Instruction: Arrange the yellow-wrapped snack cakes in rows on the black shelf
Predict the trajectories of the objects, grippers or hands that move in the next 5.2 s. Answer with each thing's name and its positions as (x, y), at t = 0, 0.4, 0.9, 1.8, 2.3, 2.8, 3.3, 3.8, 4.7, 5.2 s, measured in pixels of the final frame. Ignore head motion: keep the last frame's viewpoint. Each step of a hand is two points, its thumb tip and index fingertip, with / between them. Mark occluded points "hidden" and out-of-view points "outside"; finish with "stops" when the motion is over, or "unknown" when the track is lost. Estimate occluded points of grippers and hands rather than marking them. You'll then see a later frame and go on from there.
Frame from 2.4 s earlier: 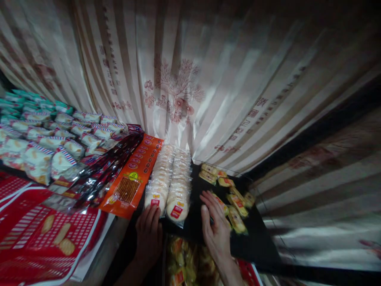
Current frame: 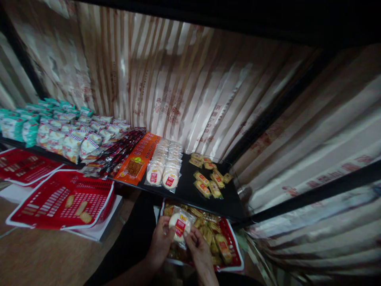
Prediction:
round rice cracker packet with red label: (180, 226) (166, 208) (150, 182) (155, 174) (156, 174) (155, 174) (155, 174) (154, 175) (154, 173) (153, 176)
left hand: (175, 226)/(173, 223) (162, 212)/(159, 200) (152, 185)/(142, 173) (154, 178)/(150, 167) (155, 177)/(153, 168) (156, 180)/(154, 171) (156, 181)/(154, 171) (155, 182)/(158, 177) (151, 171)/(151, 163) (155, 149)/(158, 148)
right hand: (185, 231)/(184, 226) (171, 211)/(171, 210) (157, 185)/(157, 180) (168, 180)/(177, 170) (168, 181)/(176, 171) (169, 179)/(180, 171) (169, 180)/(181, 171) (172, 180)/(179, 174) (159, 175)/(165, 167) (157, 175)/(164, 167)

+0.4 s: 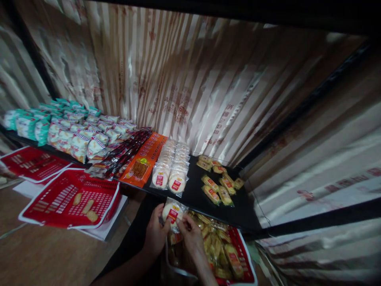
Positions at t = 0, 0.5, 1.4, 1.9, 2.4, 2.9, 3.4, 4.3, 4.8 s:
round rice cracker packet with red label: (173, 214) (156, 186) (161, 178) (162, 177) (161, 178) (161, 178) (160, 179) (160, 176) (159, 180)
left hand: (168, 219)/(165, 206) (157, 190)/(148, 176) (160, 181)/(156, 170) (161, 181)/(158, 171) (162, 184)/(160, 174) (162, 185)/(160, 175) (161, 186)/(164, 180) (156, 174)/(157, 166) (161, 151)/(164, 150)
right hand: (178, 219)/(177, 217) (163, 190)/(163, 184) (175, 184)/(184, 174) (175, 185)/(183, 174) (176, 184)/(187, 175) (175, 184)/(189, 175) (178, 184)/(186, 178) (165, 179)/(171, 170) (163, 179)/(171, 170)

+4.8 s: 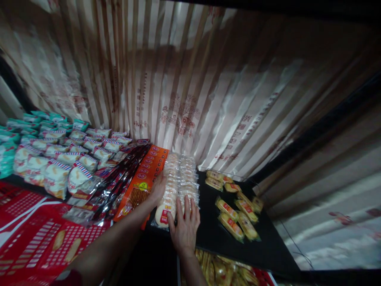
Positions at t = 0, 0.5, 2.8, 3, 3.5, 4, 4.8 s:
right hand: (169, 213)/(178, 199) (168, 213)/(177, 199) (170, 212)/(177, 200) (170, 213)/(177, 199) (172, 214)/(181, 199) (190, 220)/(199, 205) (217, 184)/(204, 178)

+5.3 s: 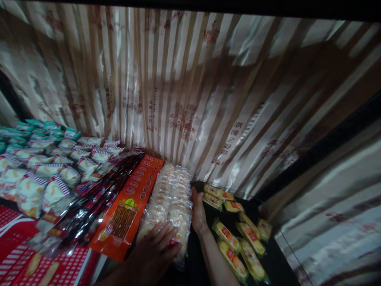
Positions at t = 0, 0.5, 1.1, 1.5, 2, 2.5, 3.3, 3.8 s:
round rice cracker packet with red label: hidden hidden hidden hidden hidden (144, 234) (142, 239) (140, 242)
row of clear-wrapped rice crackers: (160, 198) (161, 197) (160, 198) (158, 200) (157, 198) (155, 197) (153, 199) (149, 200)
left hand: (167, 259)/(180, 246) (170, 252)/(180, 245) (167, 257)/(181, 247) (168, 260)/(179, 245) (167, 255)/(176, 242) (165, 259)/(175, 242) (166, 260)/(172, 245) (145, 248)/(138, 224)
right hand: (202, 192)/(191, 186) (197, 175)/(187, 172) (201, 179)/(190, 175) (199, 181)/(189, 177) (197, 181)/(188, 176) (202, 191)/(193, 186) (189, 225)/(186, 212) (186, 224)/(186, 213)

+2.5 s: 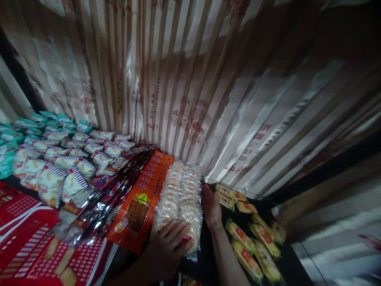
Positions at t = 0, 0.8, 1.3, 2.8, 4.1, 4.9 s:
round rice cracker packet with red label: (161, 230) (160, 235) (159, 239) hidden hidden hidden
left hand: (183, 257)/(193, 241) (184, 258)/(189, 244) (163, 245)/(157, 222) (186, 243)/(192, 226) (188, 238)/(190, 224) (189, 238)/(190, 225)
right hand: (218, 192)/(206, 186) (206, 225)/(200, 212) (203, 224)/(200, 213) (212, 191)/(200, 183) unknown

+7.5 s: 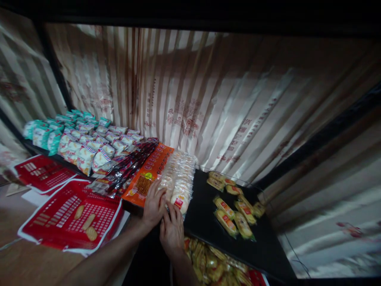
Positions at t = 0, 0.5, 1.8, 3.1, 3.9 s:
yellow-wrapped snack cake: hidden hidden hidden (198, 268) outside
left hand: (162, 198)/(167, 192) (153, 213)/(163, 201) (194, 268)/(196, 249) (190, 274)/(192, 266) (205, 282)/(203, 285)
right hand: (165, 221)/(162, 204) (177, 221)/(173, 205) (217, 276)/(208, 263) outside/(213, 277) outside/(208, 285)

